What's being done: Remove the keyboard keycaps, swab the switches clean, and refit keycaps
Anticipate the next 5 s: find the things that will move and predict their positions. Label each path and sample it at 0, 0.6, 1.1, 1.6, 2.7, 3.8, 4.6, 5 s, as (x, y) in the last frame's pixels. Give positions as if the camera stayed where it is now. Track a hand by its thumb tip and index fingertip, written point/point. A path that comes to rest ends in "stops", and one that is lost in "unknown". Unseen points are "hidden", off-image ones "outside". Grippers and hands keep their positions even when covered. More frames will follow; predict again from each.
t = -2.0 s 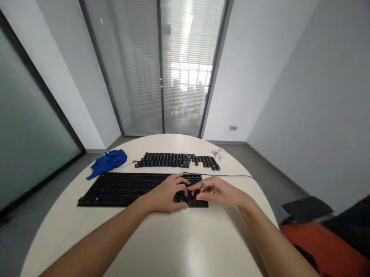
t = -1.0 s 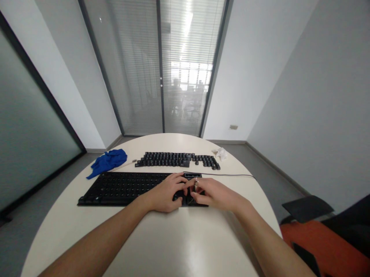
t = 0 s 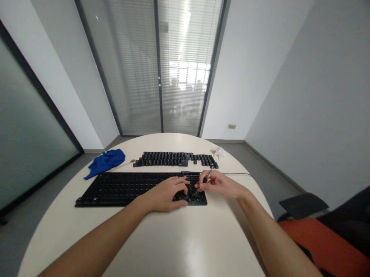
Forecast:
metal wire keycap puller: (203, 182) (197, 181) (197, 181) (206, 172) (198, 178) (212, 164) (213, 165) (209, 168)
wide black keycap: (196, 192) (188, 185) (187, 185) (184, 187) (186, 179) (205, 167) stops
left hand: (186, 204)/(187, 197) (186, 189)/(189, 183) (186, 185)/(189, 184) (184, 192)/(187, 189) (184, 182)/(184, 179) (183, 187)/(185, 179) (183, 183)/(184, 178) (178, 189)/(182, 180)
right hand: (200, 186)/(200, 187) (194, 183)/(190, 182) (193, 185)/(189, 182) (204, 169)/(201, 175) (190, 180)/(190, 177) (209, 167)/(208, 165) (209, 168)/(210, 165) (206, 163)/(199, 166)

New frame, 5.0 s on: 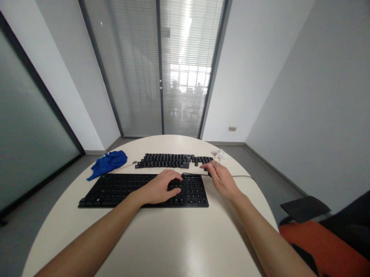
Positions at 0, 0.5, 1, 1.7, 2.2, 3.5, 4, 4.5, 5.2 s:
metal wire keycap puller: (210, 169) (186, 191) (195, 193) (192, 188) (195, 181) (193, 182) (196, 183) (198, 186) (193, 177)
small black keycap: hidden hidden hidden hidden hidden (180, 189) (180, 189) (181, 191) (188, 180)
left hand: (180, 190)/(183, 181) (180, 215)/(186, 185) (182, 209)/(186, 189) (183, 209)/(186, 192) (186, 204)/(186, 193) (179, 194)/(182, 187) (180, 188)/(182, 189) (181, 189)/(183, 192) (178, 186)/(180, 183)
right hand: (207, 164)/(201, 168) (176, 187)/(185, 191) (181, 202)/(186, 203) (182, 194)/(184, 197) (186, 183)/(188, 189) (183, 187)/(178, 185) (184, 187)/(179, 186) (186, 193)/(181, 192) (190, 177)/(187, 183)

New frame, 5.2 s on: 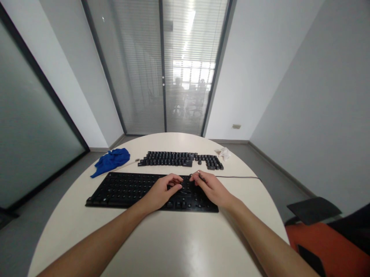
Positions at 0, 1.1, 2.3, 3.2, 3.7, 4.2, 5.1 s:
metal wire keycap puller: (197, 177) (206, 170) (193, 188) (207, 167) (207, 166) (217, 171) (194, 190)
small black keycap: (191, 180) (200, 170) (182, 187) (205, 168) stops
left hand: (182, 185)/(184, 182) (182, 193)/(184, 186) (181, 184)/(183, 186) (184, 199)/(187, 195) (184, 199)/(187, 195) (179, 210)/(182, 204) (180, 210)/(181, 204)
right hand: (194, 177)/(191, 183) (201, 171)/(202, 170) (184, 192)/(182, 185) (207, 168)/(206, 166) (207, 168)/(206, 164) (208, 164)/(200, 166) (189, 184)/(189, 192)

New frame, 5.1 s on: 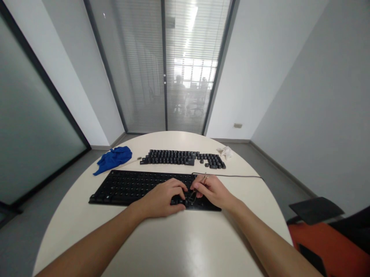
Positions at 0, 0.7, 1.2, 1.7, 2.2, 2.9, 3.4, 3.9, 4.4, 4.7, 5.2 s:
metal wire keycap puller: (198, 189) (195, 190) (198, 185) (199, 184) (199, 183) (201, 181) (201, 178) (197, 184) (192, 179) (204, 175) (208, 164)
small black keycap: hidden hidden (188, 196) (185, 192) (186, 193) (185, 189) (185, 188) (183, 186) (183, 187) (195, 175) (205, 163)
left hand: (183, 208)/(184, 202) (182, 207)/(186, 197) (185, 204)/(186, 200) (183, 192)/(187, 191) (184, 194)/(187, 196) (183, 194)/(187, 189) (183, 194)/(186, 186) (183, 189)/(184, 185) (183, 191)/(182, 185) (182, 189)/(183, 181) (185, 212)/(191, 195)
right hand: (192, 183)/(192, 190) (184, 196)/(184, 201) (189, 187)/(188, 194) (188, 188)/(186, 193) (189, 187)/(188, 195) (190, 181)/(187, 185) (190, 178)/(186, 182) (192, 174)/(192, 179) (185, 189)/(184, 185) (194, 177)/(193, 174) (208, 166)/(209, 165)

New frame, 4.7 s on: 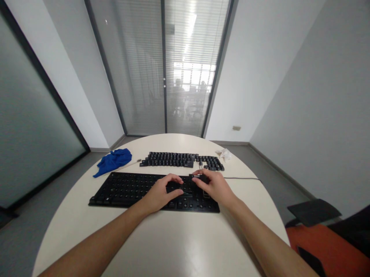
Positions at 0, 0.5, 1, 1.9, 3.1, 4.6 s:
metal wire keycap puller: (202, 177) (207, 166) (203, 164) (202, 163) (197, 186) (193, 185)
small black keycap: (194, 177) (204, 165) (201, 164) stops
left hand: (181, 191)/(182, 182) (184, 213)/(189, 196) (183, 214)/(189, 200) (183, 211)/(190, 201) (177, 213)/(177, 205) (179, 205)/(181, 200)
right hand: (193, 179)/(192, 176) (206, 168)/(207, 167) (204, 168)/(205, 167) (203, 168)/(203, 165) (192, 181)/(191, 188) (182, 189)/(179, 192)

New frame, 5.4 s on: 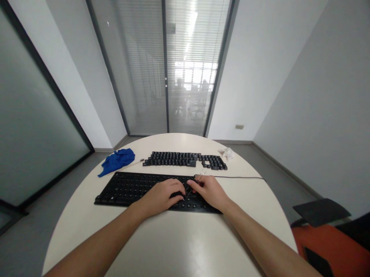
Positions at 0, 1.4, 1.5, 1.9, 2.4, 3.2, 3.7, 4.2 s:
black keyboard: (159, 191) (159, 191) (159, 191) (159, 191) (159, 191) (159, 191) (159, 192) (175, 196)
metal wire keycap puller: (195, 184) (194, 187) (194, 187) (205, 172) (203, 164) (204, 161) (200, 165) (204, 174)
small black keycap: (185, 194) (185, 184) (185, 186) (195, 173) (201, 168) (202, 165) stops
left hand: (183, 197)/(187, 196) (183, 184)/(181, 185) (183, 185)/(181, 186) (182, 191)/(185, 185) (184, 200)/(188, 193) (185, 205)/(189, 194) (171, 214)/(180, 187) (176, 217)/(185, 191)
right hand: (187, 181)/(195, 192) (187, 189)/(184, 183) (185, 190)/(183, 185) (197, 175)/(197, 171) (202, 168)/(203, 167) (204, 166)/(204, 164) (198, 166)/(200, 166) (200, 183)/(205, 180)

